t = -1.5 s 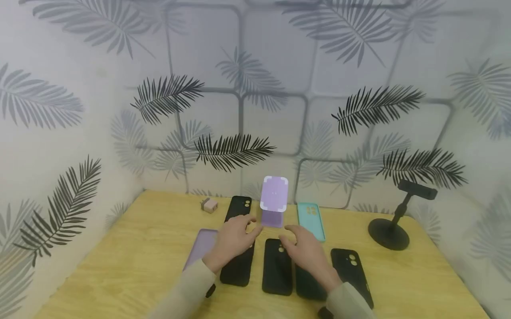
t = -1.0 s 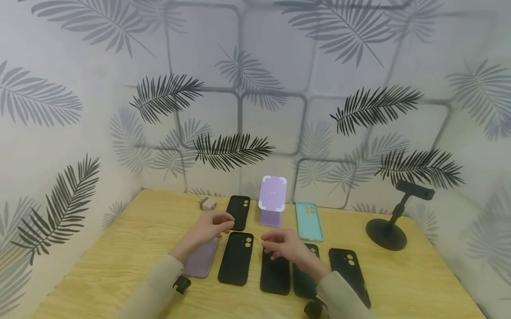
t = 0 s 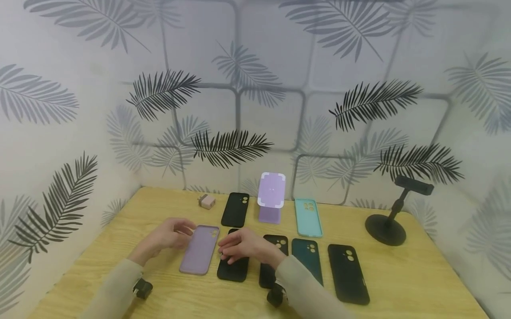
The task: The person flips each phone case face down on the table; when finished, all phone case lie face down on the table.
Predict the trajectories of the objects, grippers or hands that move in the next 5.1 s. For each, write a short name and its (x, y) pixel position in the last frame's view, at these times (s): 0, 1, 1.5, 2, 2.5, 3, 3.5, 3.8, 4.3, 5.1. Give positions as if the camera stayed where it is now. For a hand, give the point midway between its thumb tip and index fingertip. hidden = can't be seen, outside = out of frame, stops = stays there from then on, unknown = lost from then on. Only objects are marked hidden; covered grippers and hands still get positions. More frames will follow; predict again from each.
left hand: (199, 228) (196, 230) (200, 222) (208, 224) (212, 228) (212, 230) (209, 231) (208, 232) (205, 231) (200, 229)
right hand: (225, 242) (217, 243) (212, 242) (210, 235) (212, 234) (215, 233) (220, 231) (221, 231) (220, 233) (218, 238)

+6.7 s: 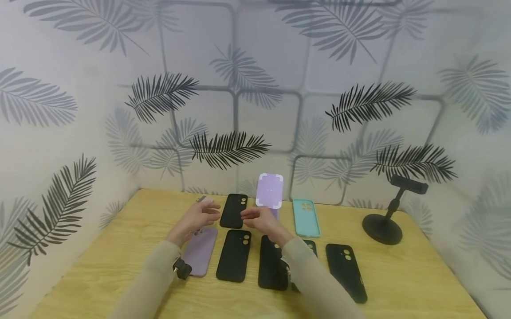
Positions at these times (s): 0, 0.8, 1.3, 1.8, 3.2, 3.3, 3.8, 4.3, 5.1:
left hand: (224, 206) (226, 209) (223, 205) (228, 203) (237, 204) (237, 205) (233, 207) (228, 207) (226, 206)
right hand: (245, 213) (246, 217) (244, 214) (240, 211) (237, 204) (238, 205) (241, 206) (244, 211) (244, 214)

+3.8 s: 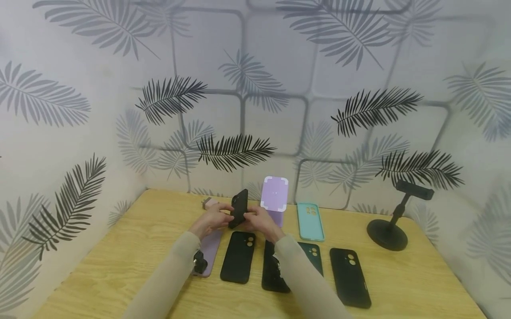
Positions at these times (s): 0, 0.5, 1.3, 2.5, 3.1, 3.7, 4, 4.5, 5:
left hand: (237, 209) (233, 209) (231, 207) (234, 209) (237, 222) (236, 233) (237, 233) (235, 227) (236, 225)
right hand: (246, 208) (248, 213) (248, 216) (253, 219) (257, 231) (256, 243) (255, 244) (253, 244) (248, 245)

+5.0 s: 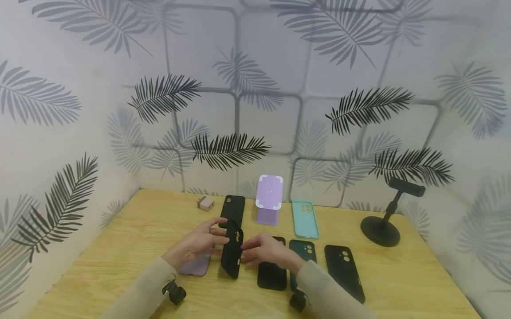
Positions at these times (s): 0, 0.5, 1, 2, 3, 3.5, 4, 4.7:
black phone case: (272, 266) (272, 266) (272, 266) (272, 266) (272, 266) (272, 266) (272, 266) (266, 257)
left hand: (232, 223) (238, 226) (238, 233) (234, 233) (237, 226) (251, 232) (259, 237) (259, 231)
right hand: (243, 243) (237, 236) (244, 234) (251, 240) (256, 238) (273, 237) (285, 243) (278, 246)

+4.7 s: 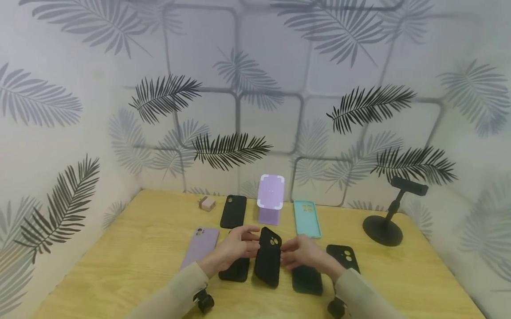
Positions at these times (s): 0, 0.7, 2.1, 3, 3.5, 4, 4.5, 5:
left hand: (261, 231) (268, 232) (268, 239) (266, 238) (270, 236) (282, 240) (294, 247) (295, 245)
right hand: (280, 246) (269, 240) (283, 240) (284, 245) (295, 245) (312, 247) (316, 250) (315, 252)

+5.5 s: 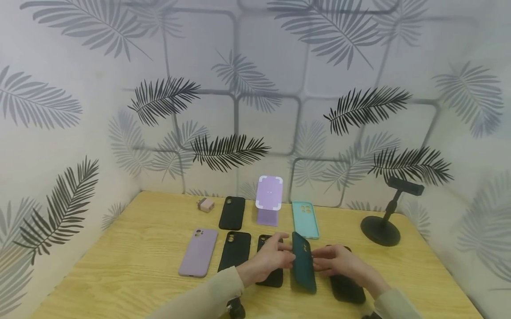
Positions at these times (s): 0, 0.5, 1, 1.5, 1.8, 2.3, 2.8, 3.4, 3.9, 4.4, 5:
left hand: (290, 238) (294, 239) (299, 241) (301, 247) (301, 249) (299, 249) (298, 248) (298, 248) (298, 248) (295, 241) (295, 225)
right hand: (309, 249) (304, 245) (300, 244) (304, 243) (310, 244) (315, 250) (316, 254) (316, 255) (315, 255) (315, 247) (314, 231)

